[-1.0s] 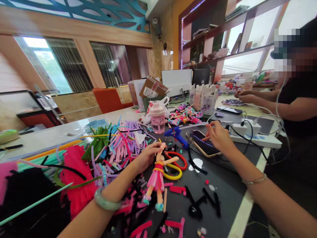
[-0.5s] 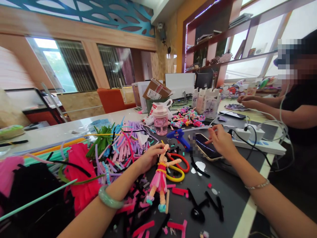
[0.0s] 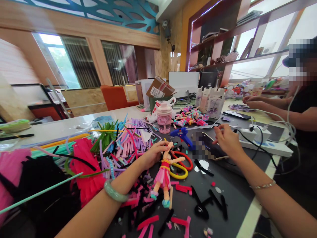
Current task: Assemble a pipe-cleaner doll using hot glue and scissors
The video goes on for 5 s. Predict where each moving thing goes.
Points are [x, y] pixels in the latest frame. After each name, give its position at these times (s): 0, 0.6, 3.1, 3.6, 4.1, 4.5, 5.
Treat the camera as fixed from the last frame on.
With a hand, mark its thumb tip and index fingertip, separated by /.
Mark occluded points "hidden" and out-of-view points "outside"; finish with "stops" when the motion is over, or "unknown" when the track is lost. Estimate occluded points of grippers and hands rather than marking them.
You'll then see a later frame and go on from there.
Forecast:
pipe-cleaner doll with pink skirt: [164, 171] [162, 174] [169, 178] [168, 176] [170, 178] [173, 181] [173, 181]
left hand: [171, 149]/[172, 147] [167, 149]/[172, 147] [171, 147]/[172, 150] [168, 143]/[172, 148] [166, 141]/[172, 145] [154, 129]/[160, 133] unknown
right hand: [213, 128]/[215, 130] [215, 133]/[217, 138] unknown

